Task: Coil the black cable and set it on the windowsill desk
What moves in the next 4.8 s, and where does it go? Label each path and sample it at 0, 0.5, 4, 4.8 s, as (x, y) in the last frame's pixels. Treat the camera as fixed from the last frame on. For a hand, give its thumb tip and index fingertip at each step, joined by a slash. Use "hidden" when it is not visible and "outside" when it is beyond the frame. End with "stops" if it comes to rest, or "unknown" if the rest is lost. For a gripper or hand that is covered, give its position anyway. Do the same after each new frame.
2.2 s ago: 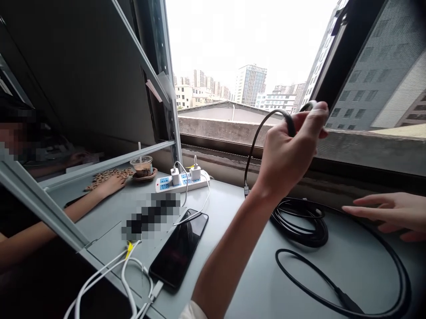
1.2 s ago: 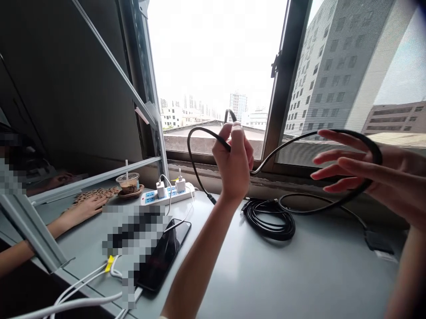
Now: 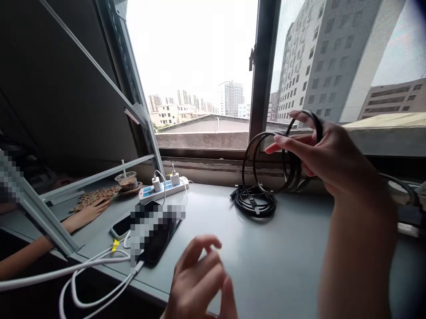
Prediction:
black HDMI cable: (283, 159) (319, 155) hidden (246, 159)
left hand: (219, 279)/(227, 313) (116, 236)/(103, 243) (93, 198)/(101, 207) (212, 194)/(229, 203)
right hand: (275, 140)/(289, 114) (312, 134)/(332, 108) unknown

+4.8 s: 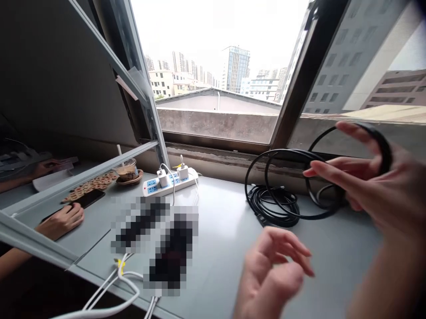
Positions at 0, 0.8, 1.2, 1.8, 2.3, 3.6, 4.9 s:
black HDMI cable: (313, 177) (342, 147) (302, 138) (244, 149) (226, 142) (279, 131) (305, 167)
left hand: (300, 257)/(313, 262) (243, 120)/(250, 130) (260, 121)/(237, 133) (282, 129)/(257, 128) (260, 115)/(235, 122) (216, 98)/(233, 158) (316, 146)/(303, 182)
right hand: (315, 164)/(337, 128) outside/(425, 109) outside/(381, 110) (287, 153)/(278, 164) (270, 156)/(264, 167) (357, 127)/(331, 133) (293, 182)/(300, 181)

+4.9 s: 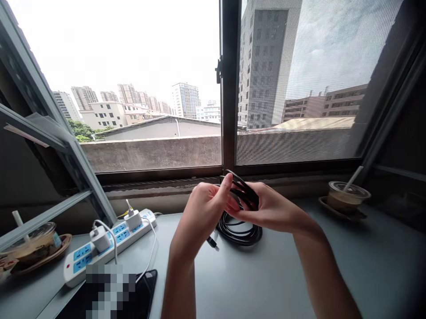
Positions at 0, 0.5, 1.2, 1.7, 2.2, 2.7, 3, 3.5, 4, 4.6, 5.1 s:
black HDMI cable: (236, 197) (241, 194) (233, 173) (233, 178) (220, 181) (232, 182) (233, 188) (235, 185) (217, 175) (220, 176) (228, 183)
left hand: (237, 178)/(239, 210) (234, 186)/(237, 171) (217, 166)/(203, 195) (205, 156)/(194, 192) (187, 153)/(183, 191) (212, 156)/(201, 191) (222, 161)/(208, 192) (218, 160)/(204, 192) (209, 158)/(202, 198) (214, 159)/(200, 200) (212, 156)/(203, 187)
right hand: (232, 213)/(237, 209) (242, 197)/(245, 206) (249, 168)/(244, 164) (250, 175)/(249, 193) (245, 175)/(237, 154) (245, 168)/(242, 147) (240, 168)/(234, 149) (244, 167)/(246, 144) (232, 185)/(237, 152) (230, 184)/(242, 149) (240, 169)/(236, 148)

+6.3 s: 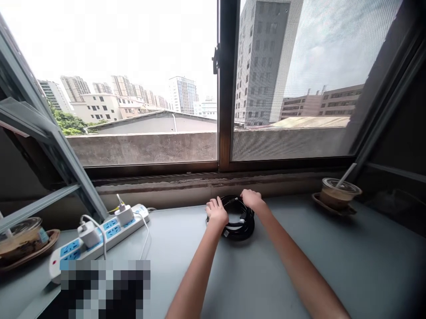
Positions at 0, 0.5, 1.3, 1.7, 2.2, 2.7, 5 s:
left hand: (225, 215)/(218, 199) (226, 213)/(219, 209) (220, 212)/(214, 208) (222, 209)/(217, 207) (234, 206)/(221, 193) (235, 214)/(223, 196) (207, 213)/(201, 213)

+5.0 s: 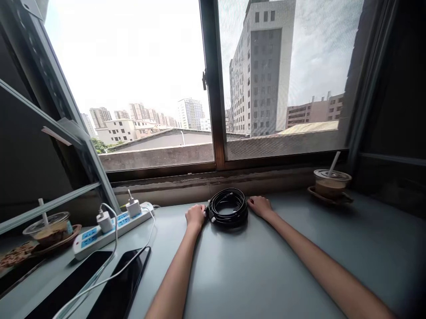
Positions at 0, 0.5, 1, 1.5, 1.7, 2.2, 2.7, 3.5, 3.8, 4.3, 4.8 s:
black HDMI cable: (228, 205) (228, 205) (228, 205) (228, 205) (228, 205) (227, 202) (213, 210) (205, 212) (182, 216) (175, 217) (175, 218)
black coiled cable: (228, 217) (228, 217) (228, 217) (228, 217) (228, 217) (229, 214) (215, 222) (208, 223) (186, 227) (178, 227) (177, 230)
left hand: (205, 209)/(201, 209) (206, 211)/(202, 212) (206, 209)/(202, 211) (209, 209)/(208, 206) (227, 220)/(225, 213) (236, 228)/(230, 219) (229, 212)/(223, 204) (226, 223)/(219, 210) (204, 220)/(197, 211) (197, 219)/(192, 211) (202, 215)/(202, 206)
right hand: (248, 205)/(251, 203) (249, 205)/(253, 205) (248, 203)/(254, 205) (252, 202)/(255, 200) (249, 206)/(250, 205) (244, 210)/(244, 205) (234, 210)/(234, 203) (230, 213)/(227, 200) (231, 219)/(230, 210) (230, 221)/(230, 214) (230, 221)/(230, 214)

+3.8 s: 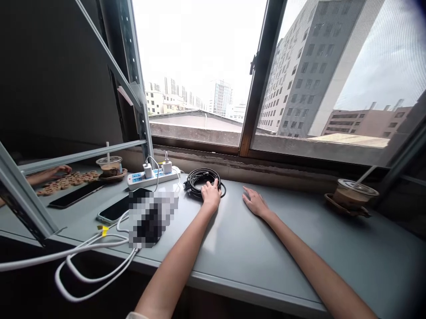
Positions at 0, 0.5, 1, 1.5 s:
left hand: (219, 190)/(215, 181) (214, 187)/(211, 180) (220, 184)/(221, 178) (235, 193)/(237, 196)

